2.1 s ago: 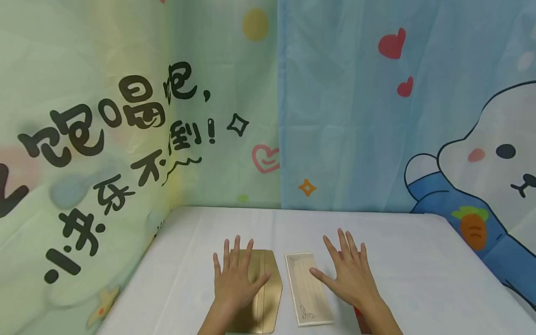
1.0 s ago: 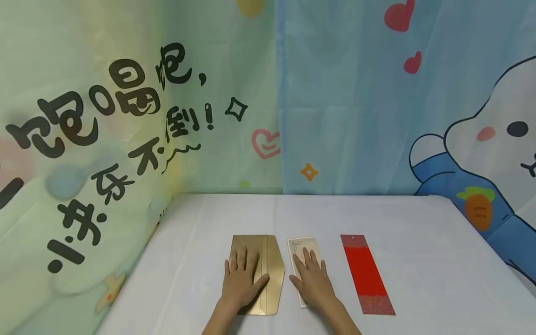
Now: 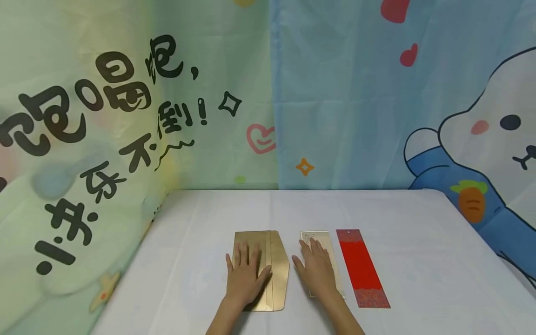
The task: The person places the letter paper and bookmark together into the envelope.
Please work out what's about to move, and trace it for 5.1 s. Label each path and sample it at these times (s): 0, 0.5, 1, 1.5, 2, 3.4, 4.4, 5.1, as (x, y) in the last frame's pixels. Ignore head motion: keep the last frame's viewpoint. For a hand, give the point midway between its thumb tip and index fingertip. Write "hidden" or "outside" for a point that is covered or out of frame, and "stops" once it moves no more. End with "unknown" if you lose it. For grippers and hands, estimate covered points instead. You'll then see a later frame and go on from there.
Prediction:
left hand: (275, 251) (266, 256) (266, 259) (266, 258) (265, 257) (269, 256) (271, 246) (269, 248)
right hand: (306, 247) (280, 254) stops

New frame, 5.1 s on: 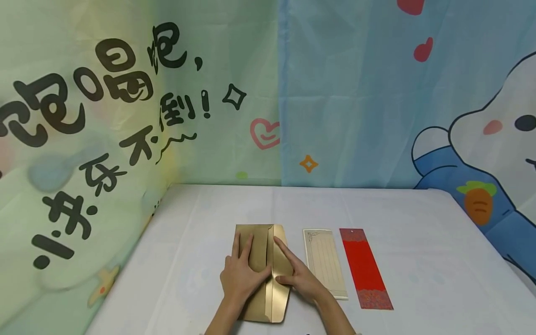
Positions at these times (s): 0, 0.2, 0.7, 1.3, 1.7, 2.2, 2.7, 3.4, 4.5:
cream letter paper: (325, 263) (325, 263) (325, 263) (325, 263) (321, 265) (318, 265) (318, 264) (315, 272) (288, 268)
right hand: (286, 255) (285, 255) (284, 257) (325, 243) (319, 249) (323, 249) (322, 248) (326, 256) (303, 255)

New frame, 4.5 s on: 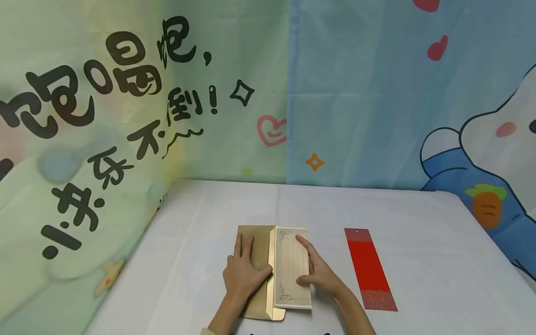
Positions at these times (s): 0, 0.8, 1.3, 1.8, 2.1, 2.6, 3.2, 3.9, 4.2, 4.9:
cream letter paper: (292, 267) (287, 271) (283, 273) (278, 273) (277, 273) (277, 273) (275, 273) stops
right hand: (308, 254) (302, 258) (297, 259) (289, 261) (286, 260) (286, 259) (284, 260) (289, 260) (288, 263) (283, 263)

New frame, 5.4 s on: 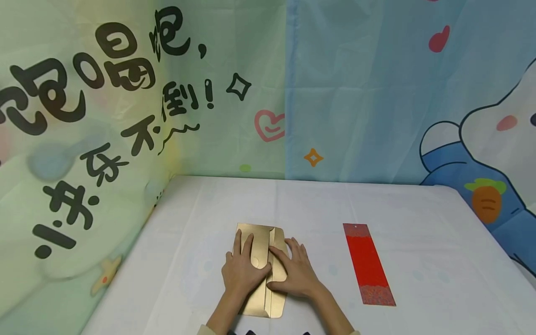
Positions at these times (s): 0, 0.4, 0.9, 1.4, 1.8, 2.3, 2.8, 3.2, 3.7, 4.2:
red bookmark: (368, 263) (368, 263) (368, 263) (368, 263) (367, 264) (366, 263) (364, 264) (344, 258) (344, 255) (340, 257)
right hand: (279, 260) (280, 260) (282, 260) (333, 238) (366, 244) (365, 245) (367, 246) (364, 250) (362, 245) (357, 248)

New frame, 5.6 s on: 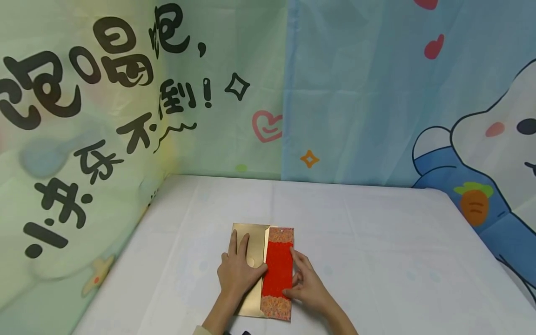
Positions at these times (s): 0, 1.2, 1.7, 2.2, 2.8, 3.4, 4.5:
red bookmark: (278, 273) (270, 271) (268, 271) (267, 273) (265, 278) hidden hidden
right hand: (296, 264) (281, 262) (283, 261) (283, 263) (279, 267) stops

